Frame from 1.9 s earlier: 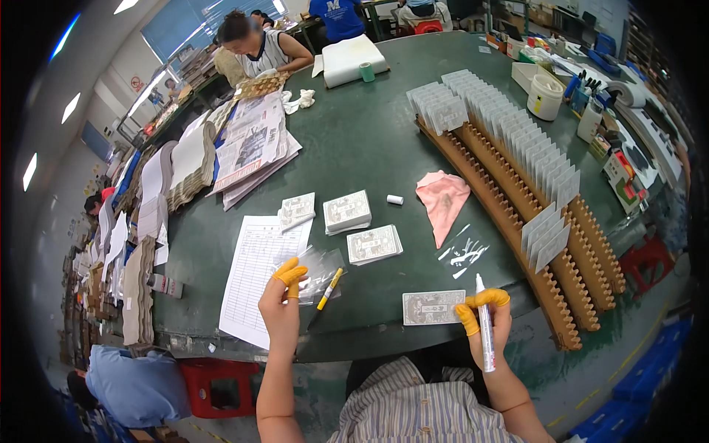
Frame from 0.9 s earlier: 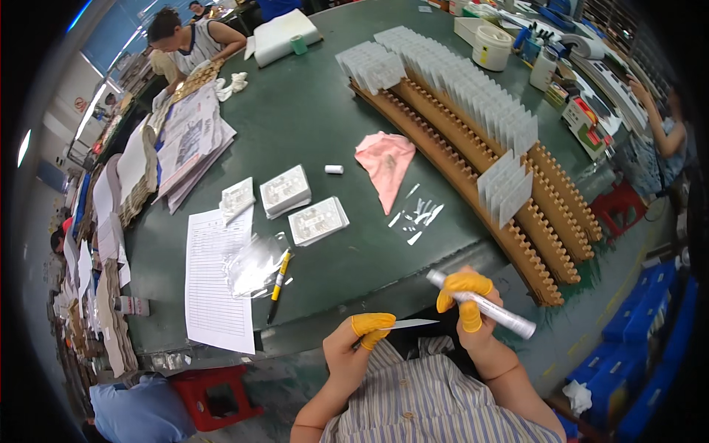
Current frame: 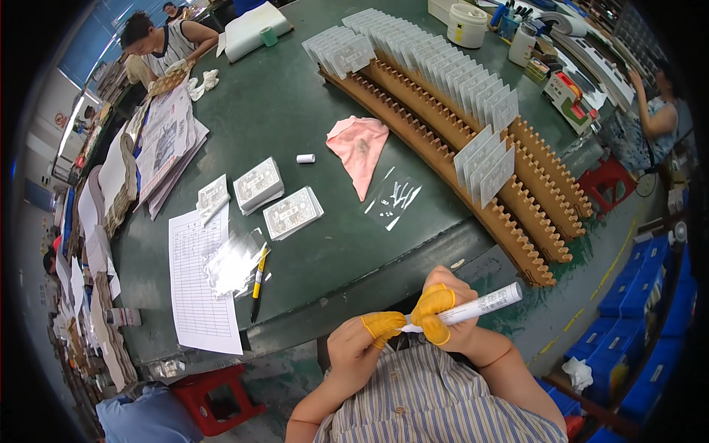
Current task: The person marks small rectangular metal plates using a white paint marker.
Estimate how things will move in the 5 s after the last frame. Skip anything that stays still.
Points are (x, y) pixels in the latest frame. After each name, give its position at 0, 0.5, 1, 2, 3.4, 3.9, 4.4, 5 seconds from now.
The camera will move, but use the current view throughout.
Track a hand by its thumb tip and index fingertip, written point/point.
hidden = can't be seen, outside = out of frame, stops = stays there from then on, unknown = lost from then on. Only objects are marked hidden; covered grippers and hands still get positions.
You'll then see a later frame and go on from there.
white paint marker: (464, 312) (469, 299) (477, 305) (462, 326) (473, 316) (473, 314) (407, 322) (431, 319)
rectangular metal plate: (397, 326) (392, 319) (393, 318) (396, 324) (384, 335) (376, 329) (342, 332) (376, 322)
left hand: (391, 333)/(395, 318) (371, 327)/(368, 316) (376, 331)/(372, 321) (385, 331)/(384, 320) (391, 341)/(369, 310) (382, 338)/(357, 314) (323, 325)/(302, 313) (381, 326)/(372, 312)
right hand: (408, 321)/(423, 314) (418, 301)/(431, 303) (419, 314)/(429, 306) (403, 334)/(412, 322) (416, 326)/(430, 318) (414, 329)/(428, 316) (374, 344)/(375, 311) (395, 324)/(407, 297)

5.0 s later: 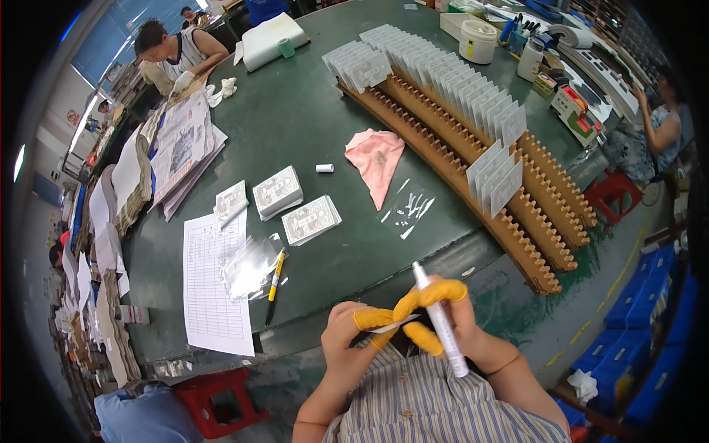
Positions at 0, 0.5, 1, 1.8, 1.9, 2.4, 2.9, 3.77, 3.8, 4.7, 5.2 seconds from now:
white paint marker: (441, 321) (476, 298) (472, 303) (476, 300) (479, 298) (481, 302) (482, 302) (433, 298) (433, 298) (425, 300) (426, 299)
rectangular metal plate: (388, 326) (396, 339) (397, 341) (394, 338) (395, 336) (380, 331) (367, 323) (376, 65) (377, 64) (370, 73) (373, 73)
left hand: (392, 330)/(384, 316) (408, 337)/(406, 326) (409, 344)/(406, 330) (404, 342)/(401, 330) (402, 341)/(398, 329) (383, 333)/(369, 319) (368, 326)/(349, 312) (369, 70)/(361, 51) (371, 70)/(363, 51) (340, 91)/(332, 74) (347, 97)/(334, 83)
right hand: (406, 327)/(418, 300) (427, 323)/(429, 314) (419, 327)/(423, 318) (424, 322)/(429, 314) (427, 319)/(432, 312) (428, 313)/(438, 306) (435, 317)/(441, 303) (397, 285)/(407, 274) stops

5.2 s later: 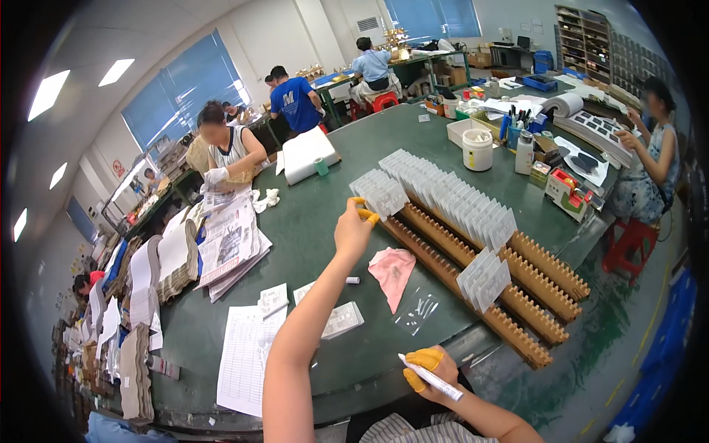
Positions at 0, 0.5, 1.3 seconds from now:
rectangular metal plate in clear sleeve: (342, 318) (344, 315) (384, 363)
left hand: (373, 217)/(362, 205) (346, 330)/(343, 316) (384, 390)/(391, 379)
right hand: (405, 369)/(412, 360) (406, 368)/(411, 360) (412, 365)/(427, 347)

